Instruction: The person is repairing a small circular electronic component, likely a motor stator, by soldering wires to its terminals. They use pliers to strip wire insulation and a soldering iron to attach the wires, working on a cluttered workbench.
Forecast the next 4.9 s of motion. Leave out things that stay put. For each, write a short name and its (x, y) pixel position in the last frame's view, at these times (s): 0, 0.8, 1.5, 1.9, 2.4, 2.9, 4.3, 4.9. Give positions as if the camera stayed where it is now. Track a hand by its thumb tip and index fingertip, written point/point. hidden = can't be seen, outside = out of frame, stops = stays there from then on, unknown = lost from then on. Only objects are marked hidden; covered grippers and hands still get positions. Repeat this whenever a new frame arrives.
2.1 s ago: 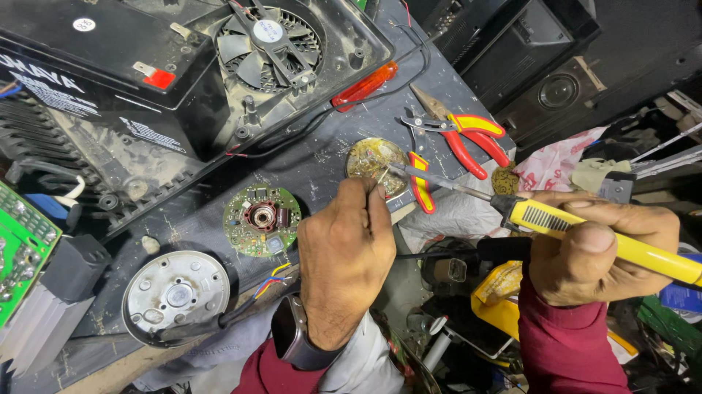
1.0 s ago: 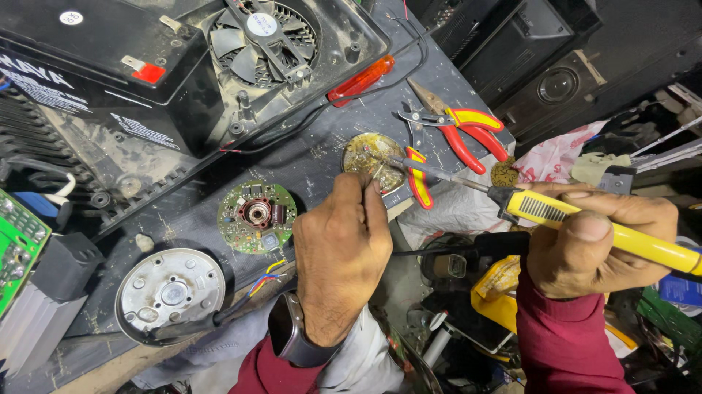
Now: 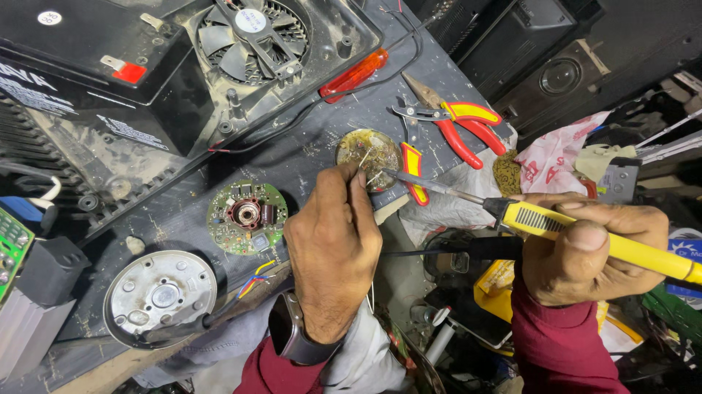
yellow soldering iron: (537, 220) (510, 246) (504, 255) (551, 243) (468, 197) (454, 218) stops
thin white wire: (370, 180) (369, 188) (323, 305) (93, 385) (199, 359) outside (235, 278) (223, 305)
round motor stator with green circuit board: (248, 217) (248, 217) (248, 217) (248, 217) (248, 217) (248, 217) (241, 250) (242, 251)
left hand: (358, 179)/(354, 170) (358, 191)/(352, 178) (308, 318)/(297, 283) (137, 356)/(113, 335) (174, 384)/(166, 376) outside (229, 312)/(219, 297) (213, 313)/(199, 307)
right hand: (597, 227)/(591, 217) (538, 279)/(548, 244) (526, 294)/(519, 265) (591, 256)/(557, 248) (496, 210)/(460, 205) (307, 263)/(283, 150) (292, 304)/(289, 210) (274, 274)/(275, 209)

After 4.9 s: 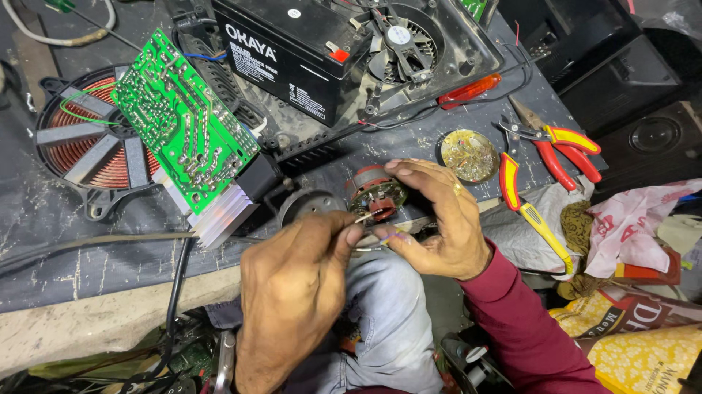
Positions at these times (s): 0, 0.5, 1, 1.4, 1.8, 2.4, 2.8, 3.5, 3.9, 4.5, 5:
thin white wire: (362, 224) (361, 203) (364, 187) (364, 186) (368, 188) (378, 187) (381, 187) (257, 276) (256, 279) (265, 276) (266, 279)
round motor stator with green circuit board: (375, 195) (381, 192) (385, 194) (381, 196) (380, 196) (382, 195) (384, 193) (387, 190) (401, 192) (402, 184) (412, 193)
left hand: (354, 228)/(346, 221) (349, 222)/(347, 205) (353, 188)/(335, 195) (355, 188)/(340, 193) (363, 197)/(355, 197) (358, 216)/(362, 198) (366, 217)/(367, 193) (366, 217)/(376, 185) (363, 222)/(377, 189) (362, 221)/(381, 185) (354, 221)/(379, 188)
right hand: (379, 229)/(403, 172) (377, 220)/(401, 169) (377, 220)/(401, 166) (379, 225)/(401, 168) (401, 225)/(406, 181) (392, 219)/(397, 183) (392, 216)/(398, 185) (395, 214)/(399, 178) (411, 219)/(424, 162) (401, 208)/(398, 183) (434, 217)/(449, 180)

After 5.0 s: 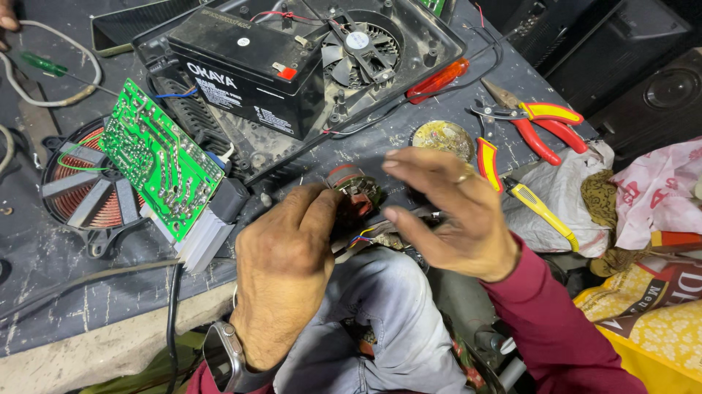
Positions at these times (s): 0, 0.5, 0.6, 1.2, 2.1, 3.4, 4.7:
yellow soldering iron: (530, 199) (531, 203) (527, 195) (658, 247) (498, 154) (445, 131) (694, 173)
thin white wire: (235, 295) hidden hidden hidden (217, 293) (215, 292) (215, 288)
right hand: (398, 212)/(402, 174) (564, 212)/(537, 203) (561, 208)/(544, 201) outside/(654, 272) (540, 128)/(531, 143) (451, 105)/(478, 113) outside

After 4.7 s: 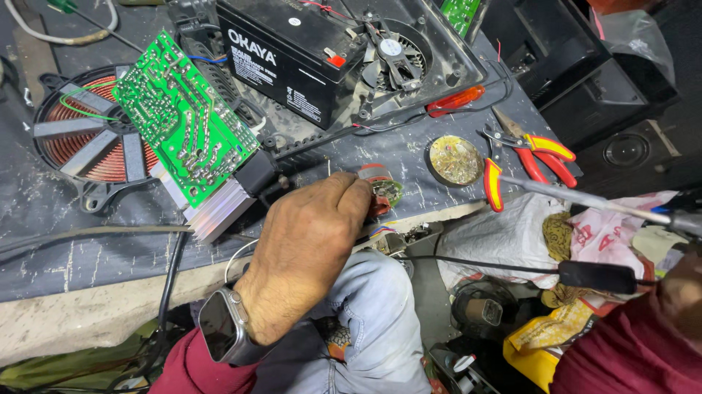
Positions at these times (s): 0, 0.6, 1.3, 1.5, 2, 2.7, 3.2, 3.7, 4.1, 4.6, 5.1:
yellow soldering iron: (686, 222) (597, 274) (526, 240) stops
thin white wire: (235, 258) (345, 160) (262, 225) (236, 246) (233, 244) (229, 237) stops
round motor stator with green circuit board: (381, 192) (389, 188) (380, 179) (376, 183) (370, 177) (375, 179) stops
red-handled long-nose pliers: (523, 142) (523, 142) (529, 135) (552, 123) (663, 85) (445, 157) (441, 161) (439, 162) stops
left hand: (354, 214)/(363, 187) (344, 199)/(365, 182) (347, 186)/(354, 173) (338, 186)/(348, 175) (334, 194)/(350, 152) (360, 193)/(362, 155) (360, 193)/(364, 155) (362, 194)/(366, 156) (362, 194)/(366, 157) (363, 194)/(365, 157) (362, 201)/(366, 147)
right hand: outside (613, 273)/(594, 275) (532, 187)/(559, 125) (580, 165)/(597, 98) (638, 130)/(638, 118) (491, 152)/(496, 136) (482, 152)/(493, 144) (478, 151)/(492, 147) (477, 148)/(479, 142) (473, 147)/(483, 143) (487, 145)/(494, 157)

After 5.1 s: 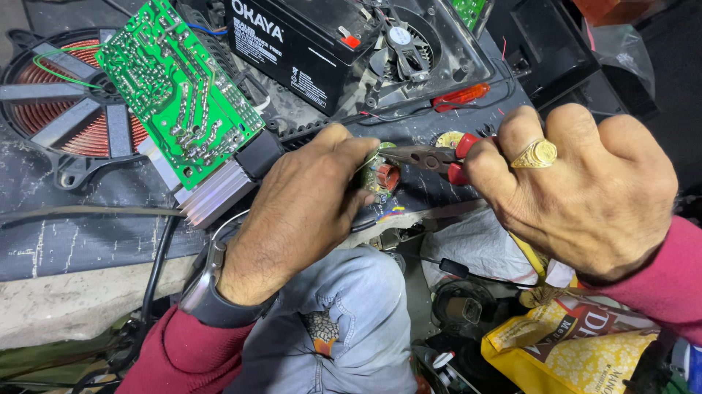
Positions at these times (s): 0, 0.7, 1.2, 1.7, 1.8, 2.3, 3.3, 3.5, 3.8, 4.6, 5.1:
thin white wire: (224, 225) (218, 222) (221, 221) (227, 221) (227, 222) (226, 219) (349, 164) stops
red-handled long-nose pliers: (446, 160) (444, 171) (440, 173) (449, 200) (450, 199) (445, 200) (495, 151) (480, 137) (458, 134) (451, 137) (447, 142)
left hand: (366, 196)/(375, 140) (367, 206)/(384, 139) (373, 209)/(388, 143) (384, 213)/(396, 146) (381, 212)/(395, 147) (383, 211)/(386, 140) (374, 191)/(393, 142) (371, 191)/(390, 143) (365, 190)/(390, 138) (364, 193)/(390, 137) (363, 197)/(389, 140)
right hand: (503, 145)/(511, 157) (506, 177)/(488, 134) (510, 197)/(493, 138) (508, 260)/(517, 185) (509, 262)/(518, 192) (496, 254)/(518, 246) (549, 146)/(545, 128) (518, 136)/(519, 116) (499, 122)/(500, 107) (489, 128)/(489, 112) (487, 136)/(489, 119)

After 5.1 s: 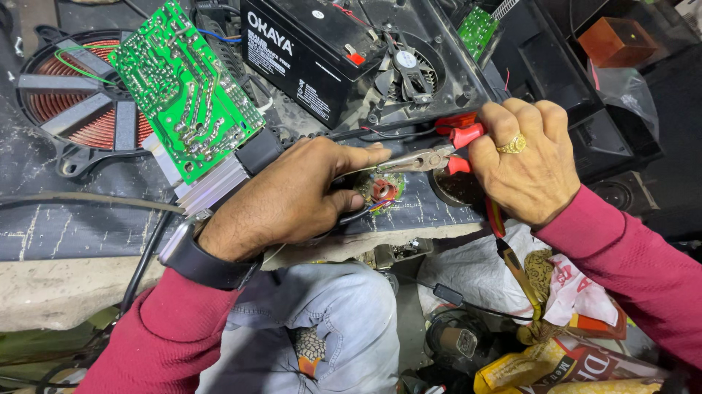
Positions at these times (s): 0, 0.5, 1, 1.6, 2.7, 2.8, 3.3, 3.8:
thin white wire: (349, 174) (278, 252) (343, 174) (350, 166) (286, 178) (260, 187) (300, 298) (300, 298)
round motor stator with green circuit board: (381, 187) (380, 185) (377, 188) (370, 181) (352, 171) stops
red-handled long-nose pliers: (444, 156) (442, 161) (450, 159) (480, 139) (507, 166) (512, 167) (530, 170) (554, 176)
red solder wire spool: hidden hidden hidden hidden outside outside outside (105, 360)
left hand: (362, 202)/(390, 151) (362, 201)/(386, 150) (362, 198)/(390, 151) (365, 196)/(380, 135) (317, 223)/(326, 160) (300, 242)/(286, 195) outside (112, 302)/(104, 263)
right hand: (482, 155)/(484, 139) (474, 158)/(482, 156) (484, 159)/(490, 145) (508, 168)/(522, 144) (530, 190)/(548, 176) unknown

